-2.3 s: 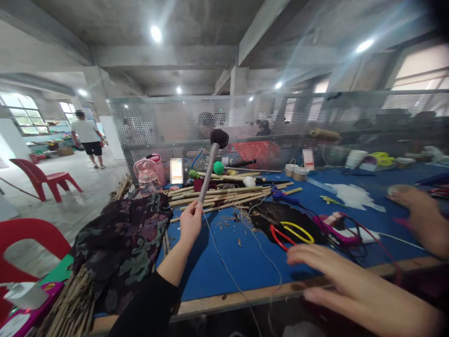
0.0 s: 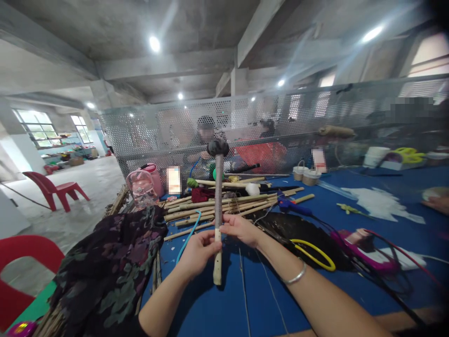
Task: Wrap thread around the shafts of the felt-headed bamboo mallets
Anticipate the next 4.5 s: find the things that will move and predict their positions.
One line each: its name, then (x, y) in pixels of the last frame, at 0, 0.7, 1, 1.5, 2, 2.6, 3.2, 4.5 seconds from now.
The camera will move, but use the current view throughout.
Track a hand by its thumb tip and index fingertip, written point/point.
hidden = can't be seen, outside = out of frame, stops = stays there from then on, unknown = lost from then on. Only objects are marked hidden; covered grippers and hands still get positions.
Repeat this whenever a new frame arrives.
grey thread: (244, 286) (244, 296) (246, 298) (247, 299) (249, 301) (249, 302) (248, 302) (254, 307)
left hand: (226, 243)/(226, 237) (226, 248)/(225, 247) (227, 248)/(221, 244) stops

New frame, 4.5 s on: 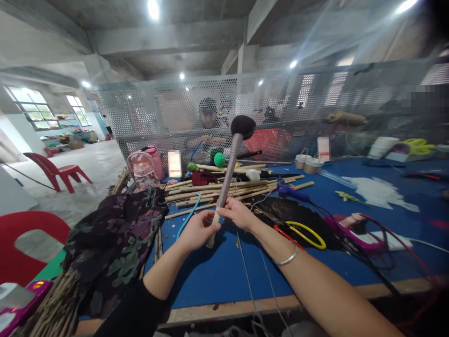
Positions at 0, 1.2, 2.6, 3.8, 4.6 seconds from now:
felt-headed bamboo mallet with grey-wrapped shaft: (228, 176) (225, 173) (218, 180) (223, 177) (226, 178)
grey thread: (247, 275) (243, 265) (248, 274) (244, 279) (246, 277)
left hand: (223, 227)/(221, 220) (223, 215)/(215, 212) (220, 213)/(213, 210) (223, 213)/(219, 212) (221, 213)/(219, 211)

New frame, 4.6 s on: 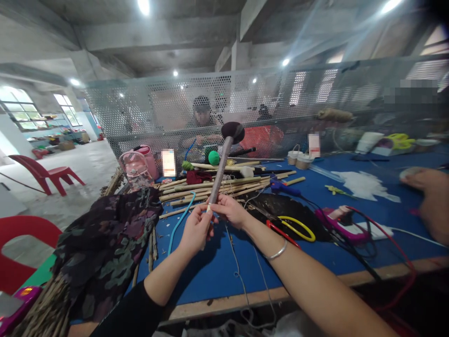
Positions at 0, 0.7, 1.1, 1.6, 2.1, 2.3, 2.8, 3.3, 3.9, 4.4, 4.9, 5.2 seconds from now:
felt-headed bamboo mallet with grey-wrapped shaft: (219, 176) (217, 175) (218, 178) (218, 181) (226, 174) (222, 177) (217, 172) (210, 181) (213, 176) (220, 169) (230, 174) (234, 169)
left hand: (214, 210)/(213, 209) (215, 215)/(210, 211) (215, 210)/(217, 215) (214, 210)/(215, 211) (217, 212)/(217, 211) (217, 211)/(219, 214) (214, 210)/(215, 210) (211, 207)/(212, 210) (211, 206)/(214, 209) (213, 209)/(210, 210) (214, 212)/(211, 211) (217, 211)/(219, 217)

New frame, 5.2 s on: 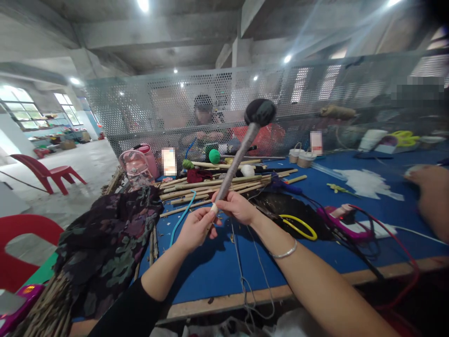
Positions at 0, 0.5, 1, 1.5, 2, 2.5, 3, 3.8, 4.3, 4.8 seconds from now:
felt-headed bamboo mallet with grey-wrapped shaft: (234, 168) (230, 166) (222, 168) (216, 171) (216, 170) (224, 164) (223, 174) (217, 176) (218, 181) (216, 180)
grey thread: (242, 276) (242, 279) (241, 274) (239, 269) (239, 266) (239, 266) (238, 265) (234, 262) (234, 258) (232, 257)
left hand: (217, 210)/(219, 216) (216, 222)/(213, 218) (212, 208)/(211, 200) (210, 206)/(209, 199) (210, 206)/(209, 201) (213, 208)/(214, 214) (215, 209)/(213, 213) (218, 227)/(214, 218) (217, 229)/(211, 222) (218, 231)/(210, 225)
right hand: (214, 203)/(213, 202) (207, 210)/(206, 207) (210, 206)/(209, 199) (209, 205)/(209, 210) (210, 206)/(211, 210) (212, 208)/(210, 202) (211, 202)/(211, 200) (208, 212)/(210, 203) stops

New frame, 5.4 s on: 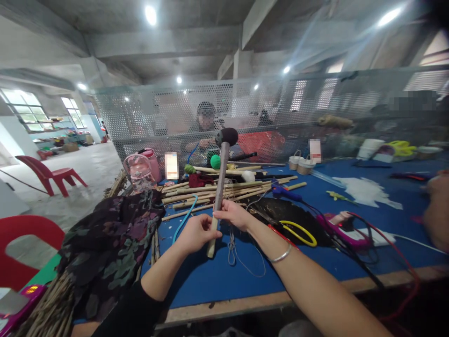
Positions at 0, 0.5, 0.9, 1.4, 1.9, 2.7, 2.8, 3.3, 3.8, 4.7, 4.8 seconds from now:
grey thread: (232, 253) (230, 246) (232, 242) (231, 241) (233, 247) stops
left hand: (223, 235)/(216, 228) (222, 231)/(214, 226) (220, 222)/(219, 224) (221, 225)/(220, 226) (222, 232)/(215, 231) (222, 227)/(220, 226) stops

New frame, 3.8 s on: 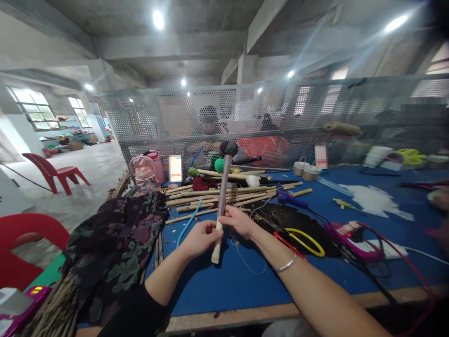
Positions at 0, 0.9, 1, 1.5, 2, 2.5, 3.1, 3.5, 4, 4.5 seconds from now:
felt-headed bamboo mallet with grey-wrapped shaft: (223, 193) (219, 194) (220, 197) (220, 199) (217, 200) (219, 203) (218, 200) (221, 194) (222, 191) (224, 192)

